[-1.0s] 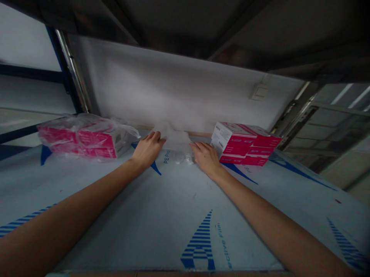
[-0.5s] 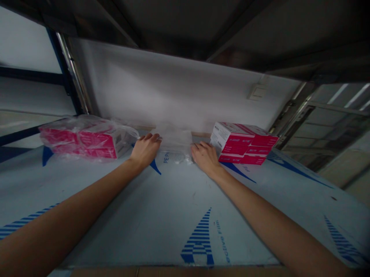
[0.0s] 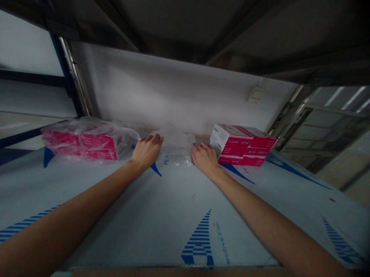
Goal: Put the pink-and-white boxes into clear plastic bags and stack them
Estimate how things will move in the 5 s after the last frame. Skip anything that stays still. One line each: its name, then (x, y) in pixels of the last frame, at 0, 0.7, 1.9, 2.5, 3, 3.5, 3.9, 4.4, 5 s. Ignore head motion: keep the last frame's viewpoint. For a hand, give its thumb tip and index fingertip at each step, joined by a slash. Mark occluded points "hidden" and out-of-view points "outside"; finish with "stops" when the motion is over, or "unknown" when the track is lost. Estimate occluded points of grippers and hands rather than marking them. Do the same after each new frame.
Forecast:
clear plastic bag: (176, 147) (176, 147) (176, 147) (178, 146) (178, 148) (183, 182) (191, 184) (185, 187) (185, 187)
pink-and-white box: (234, 139) (234, 139) (234, 139) (234, 139) (234, 139) (234, 139) (234, 139) (233, 138) (227, 130)
left hand: (156, 145)/(162, 141) (156, 147)/(159, 149) (159, 148)/(163, 146) (162, 145)/(163, 136) (154, 146)/(166, 141) (152, 192)/(169, 173) (170, 188)/(181, 173) (231, 173)/(229, 167) (196, 139)/(203, 114)
right hand: (195, 151)/(193, 150) (196, 153)/(192, 149) (196, 152)/(192, 147) (196, 148)/(194, 138) (201, 151)/(194, 139) (224, 197)/(202, 177) (212, 191)/(201, 173) (241, 147)/(230, 122) (240, 142)/(231, 122)

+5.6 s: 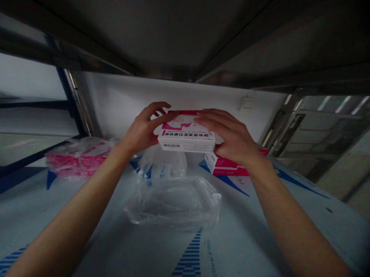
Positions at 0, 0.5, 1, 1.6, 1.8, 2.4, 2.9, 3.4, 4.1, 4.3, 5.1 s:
clear plastic bag: (175, 202) (175, 202) (175, 202) (175, 202) (175, 202) (175, 196) (175, 198) (174, 191) (177, 194) stops
pink-and-white box: (186, 132) (195, 148) (187, 162) (178, 208) (177, 207) (175, 201) stops
left hand: (172, 132)/(178, 113) (178, 162)/(186, 140) (178, 155)/(186, 138) (169, 197)/(172, 193) (168, 197)/(168, 192) (154, 170)/(157, 161) (158, 175)/(151, 172) (166, 158)/(159, 164) (160, 172)/(188, 160) (165, 177)/(186, 166) (181, 165)/(188, 163)
right hand: (205, 139)/(193, 123) (210, 166)/(198, 141) (202, 160)/(192, 151) (193, 200)/(190, 192) (190, 197)/(191, 191) (214, 164)/(204, 159) (211, 172)/(197, 171) (202, 150)/(190, 151) (198, 162)/(186, 155) (191, 170)/(179, 165) (186, 161)/(188, 157)

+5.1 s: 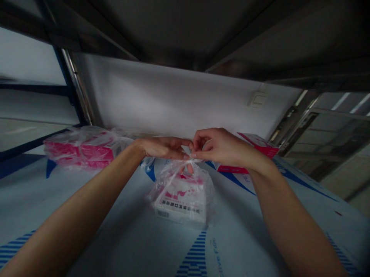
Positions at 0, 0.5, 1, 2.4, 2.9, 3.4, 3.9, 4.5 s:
clear plastic bag: (183, 192) (181, 193) (181, 193) (182, 198) (192, 204) (180, 195) (156, 209) (69, 128)
pink-and-white box: (182, 199) (182, 199) (182, 199) (182, 199) (182, 199) (182, 199) (154, 212) (62, 128)
left hand: (189, 160)/(195, 157) (184, 161)/(191, 159) (184, 166)/(186, 163) (170, 198)/(171, 200) (175, 214)/(173, 218) (180, 161)/(183, 163) (103, 119)/(106, 124) (45, 145)/(36, 129)
right hand: (194, 155)/(197, 152) (188, 183)/(179, 179) (195, 163)/(201, 165) (195, 170)/(197, 169) (195, 168)/(195, 169) (184, 183)/(171, 168) (180, 233)/(140, 186) (81, 130)/(34, 119)

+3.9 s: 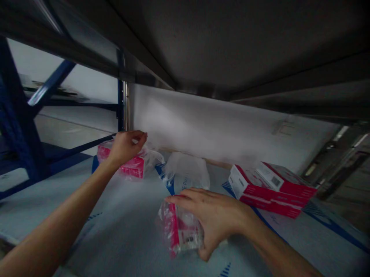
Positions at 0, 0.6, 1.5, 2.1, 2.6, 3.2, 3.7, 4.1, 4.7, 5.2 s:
clear plastic bag: (180, 228) (119, 138) stops
pink-and-white box: (184, 229) (115, 138) (114, 142) (118, 139) stops
clear plastic bag: (186, 171) (186, 171) (186, 171) (186, 171) (202, 174) (197, 174) (195, 172) (197, 175) stops
left hand: (146, 136)/(146, 139) (101, 149)/(98, 136) (100, 150)/(94, 133) (176, 171)/(180, 168) (180, 176)/(181, 175) (180, 175)/(178, 176) (180, 171)/(178, 169) (177, 167)/(182, 168) (179, 170)/(181, 172) (175, 170)/(178, 169)
right hand: (203, 262)/(168, 200) (127, 141)/(101, 129) (126, 146)/(104, 122) (205, 179)/(203, 173) (210, 178)/(205, 171) (207, 182)/(203, 181) (213, 183)/(205, 178) (210, 185)/(204, 180) (212, 182)/(208, 178) (214, 184)/(212, 184)

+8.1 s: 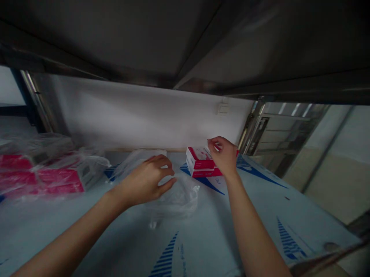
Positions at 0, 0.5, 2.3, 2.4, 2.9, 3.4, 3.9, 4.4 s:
clear plastic bag: (172, 200) (172, 200) (172, 200) (172, 200) (172, 200) (172, 200) (172, 200) (160, 192)
pink-and-white box: (223, 149) (222, 148) (166, 161) (165, 165) (165, 160) (163, 173) (161, 198) (162, 189)
left hand: (175, 179)/(175, 179) (202, 181)/(205, 173) (141, 183)/(163, 142) (136, 187)/(162, 138) (138, 187)/(162, 125) (146, 185)/(165, 164) (160, 190)/(154, 184) (155, 178)/(157, 176)
right hand: (210, 141)/(208, 143) (216, 153)/(229, 142) (187, 157)/(175, 146) (192, 161)/(176, 154) (180, 174)/(161, 137) (174, 179)/(173, 160) (172, 192)/(173, 181) (179, 186)/(177, 180)

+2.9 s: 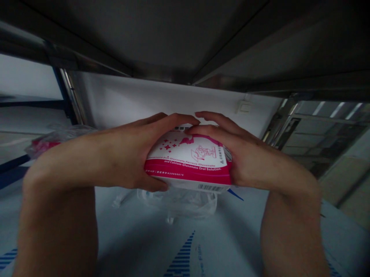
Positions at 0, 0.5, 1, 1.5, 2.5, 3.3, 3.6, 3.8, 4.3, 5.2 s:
clear plastic bag: (180, 203) (180, 203) (180, 203) (177, 190) (176, 185) (173, 186) (172, 186) (172, 186) (173, 186) (175, 183)
pink-and-white box: (188, 160) (183, 171) (177, 196) (178, 186) (177, 192) stops
left hand: (164, 185)/(189, 123) (169, 183)/(185, 163) (179, 188)/(171, 181) (172, 175)/(174, 173) (181, 165)/(189, 153) (189, 160)/(188, 163) (188, 157)/(188, 158) (187, 158)/(190, 157) (185, 165)/(191, 160) (185, 155)/(184, 155)
right hand: (205, 176)/(188, 136) (196, 180)/(195, 160) (190, 191)/(189, 180) (196, 185)/(193, 179) (196, 157)/(185, 154) (194, 158)/(191, 154) (191, 160)/(192, 151) (189, 161)/(193, 152) (191, 160)/(191, 156) (188, 158)/(183, 152)

